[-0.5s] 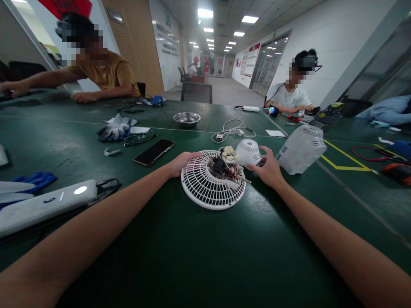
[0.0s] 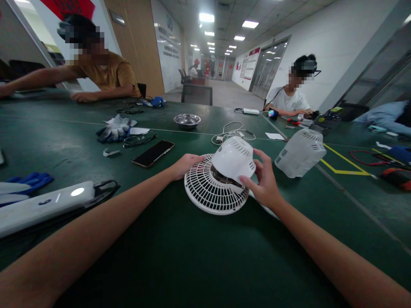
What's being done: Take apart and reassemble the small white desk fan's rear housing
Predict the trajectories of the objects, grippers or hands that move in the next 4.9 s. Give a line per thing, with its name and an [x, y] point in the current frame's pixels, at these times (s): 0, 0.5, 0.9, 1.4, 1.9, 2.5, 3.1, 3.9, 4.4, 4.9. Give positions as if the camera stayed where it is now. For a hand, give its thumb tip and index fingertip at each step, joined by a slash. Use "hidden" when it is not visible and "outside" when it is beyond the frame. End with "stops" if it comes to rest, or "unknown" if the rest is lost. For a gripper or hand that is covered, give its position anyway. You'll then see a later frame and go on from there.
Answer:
white fan grille with motor: [216, 182] [216, 183] [216, 188] [216, 188] [216, 188] [227, 184] [226, 186] [222, 176] [218, 173] [227, 159]
white vented motor cover: [233, 160] [233, 164] [234, 163] [232, 169] [229, 169] [234, 167] [231, 171] [229, 162] [232, 159] [243, 162]
left hand: [206, 157]/[207, 162] [206, 157]/[207, 162] [226, 173]/[226, 155] [226, 187]/[226, 160] [222, 186]/[226, 160] [221, 191]/[226, 144] [221, 189]/[228, 152] [220, 183]/[220, 144] [200, 150]/[200, 149] [203, 149]/[203, 144]
right hand: [239, 176]/[251, 149] [238, 181]/[245, 152] [236, 179]/[242, 151] [233, 186]/[238, 152] [232, 186]/[237, 152] [235, 189]/[243, 151] [237, 192]/[236, 154] [237, 179]/[239, 151] [232, 181]/[244, 150] [245, 166]/[235, 164]

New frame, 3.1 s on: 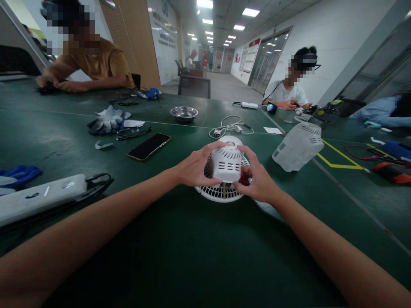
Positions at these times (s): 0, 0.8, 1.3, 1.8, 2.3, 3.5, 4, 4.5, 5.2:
white fan grille with motor: [222, 178] [219, 169] [215, 166] [224, 151] [223, 157] [212, 154] stops
white vented motor cover: [227, 162] [225, 154] [228, 151] [240, 153] hidden [273, 154] [278, 155] stops
stack of white motor covers: [298, 147] [298, 147] [298, 147] [298, 147] [298, 147] [298, 147] [301, 143] [322, 125] [299, 137]
left hand: [218, 183]/[225, 144] [217, 176]/[217, 137] [196, 143]/[197, 143] [200, 142]/[200, 137] [206, 151]/[203, 152] [197, 149]/[194, 149] stops
right hand: [234, 185]/[234, 147] [234, 173]/[236, 145] [229, 174]/[242, 143] [243, 159]/[233, 158] unknown

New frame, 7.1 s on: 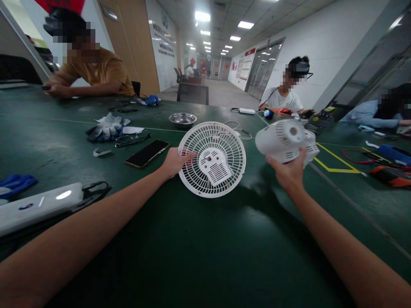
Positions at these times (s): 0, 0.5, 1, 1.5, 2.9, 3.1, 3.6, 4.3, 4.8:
white fan grille with motor: [212, 159] [212, 160] [222, 162] [220, 173] [207, 184] [209, 185] [212, 194] stops
white vented motor cover: [280, 140] [250, 157] [251, 156] [252, 156] [229, 158] [226, 164] [229, 166] [227, 168] [226, 170]
left hand: [196, 154]/[193, 155] [196, 152]/[192, 155] [198, 150]/[195, 153] [183, 138]/[199, 157] [198, 157]/[204, 159] [200, 157]/[204, 159] [217, 178]/[221, 155] [218, 188]/[222, 164] [213, 193]/[224, 164]
right hand: [268, 157]/[290, 146] [244, 166]/[257, 158] [238, 169]/[221, 169] [242, 174]/[239, 164] [232, 176]/[245, 151] [229, 181]/[239, 153] [233, 183]/[241, 151] [230, 187]/[236, 151] [227, 193]/[237, 150]

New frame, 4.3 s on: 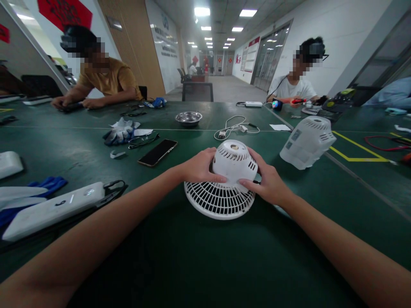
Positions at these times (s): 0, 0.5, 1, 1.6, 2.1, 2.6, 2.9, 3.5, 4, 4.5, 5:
white fan grille with motor: [220, 188] [220, 188] [233, 180] [232, 182] [232, 178] [230, 174] [242, 155] [235, 161] [221, 154] stops
stack of white motor covers: [308, 143] [308, 143] [308, 143] [308, 143] [308, 143] [308, 143] [308, 143] [308, 143] [308, 143] [309, 138] [328, 121]
white vented motor cover: [234, 163] [235, 164] [237, 163] [235, 166] [241, 163] [247, 155] [260, 156] [265, 148] [275, 152] [278, 154] [278, 154]
left hand: [226, 182]/[230, 158] [222, 187]/[232, 158] [231, 191]/[233, 139] [229, 188]/[233, 145] [233, 181]/[232, 145] [205, 147]/[210, 150] [209, 149]/[210, 142] [216, 154]/[213, 156] [207, 152]/[204, 151] stops
right hand: [239, 181]/[243, 144] [236, 187]/[244, 143] [245, 186]/[245, 148] [246, 187]/[241, 151] [239, 186]/[248, 144] [246, 177]/[258, 142] [262, 154]/[252, 153] [265, 154]/[273, 140] [273, 160]/[280, 144] [292, 154]/[317, 144] [297, 142]/[323, 134]

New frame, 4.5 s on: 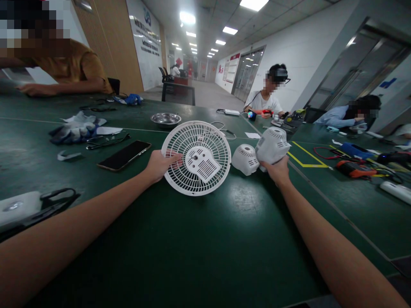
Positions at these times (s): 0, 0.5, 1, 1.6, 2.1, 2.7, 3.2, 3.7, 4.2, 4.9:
white fan grille with motor: [196, 158] [198, 159] [197, 159] [197, 160] [197, 159] [198, 159] [199, 159] [199, 158] [202, 169] [196, 180]
stack of white motor covers: [273, 147] [284, 134] [271, 139] [276, 143] [278, 145] [268, 151] stops
white vented motor cover: hidden hidden hidden hidden hidden [259, 136] [238, 156] [232, 156] stops
left hand: [182, 156]/[180, 155] [183, 156]/[180, 155] [183, 156]/[180, 155] [182, 156]/[180, 155] [182, 156]/[180, 156] [183, 156]/[180, 155] [182, 155]/[181, 155] [182, 153]/[180, 155] [168, 137]/[182, 154] [184, 156]/[187, 159]
right hand: [261, 160]/[281, 152] [265, 149]/[284, 144] [260, 153]/[278, 147] [267, 156]/[286, 148] [278, 149]/[292, 142] [256, 155]/[272, 141] [234, 168]/[243, 160] [223, 163]/[214, 172] [221, 172]/[226, 161] [234, 166]/[241, 149]

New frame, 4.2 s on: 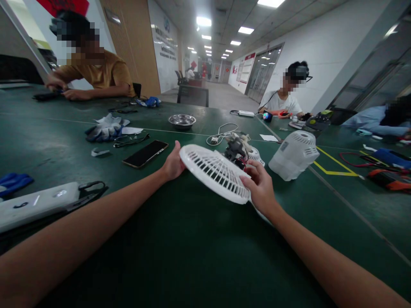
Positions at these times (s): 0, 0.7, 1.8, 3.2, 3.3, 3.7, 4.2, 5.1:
white fan grille with motor: [216, 171] [210, 181] [209, 182] [206, 190] [208, 187] [216, 184] stops
white vented motor cover: [255, 157] [255, 157] [220, 164] [218, 169] stops
left hand: [186, 138]/[197, 155] [199, 157]/[201, 160] [201, 153]/[209, 153] [212, 183]/[214, 165] [212, 179]/[215, 162] [215, 191]/[220, 142] [214, 192]/[220, 150] [215, 196]/[221, 151]
right hand: [237, 175]/[242, 164] [249, 169]/[258, 152] [226, 181]/[236, 152] [223, 184]/[232, 151] [222, 186]/[234, 150] [227, 190]/[233, 154] [228, 191]/[229, 155] [221, 193]/[229, 153]

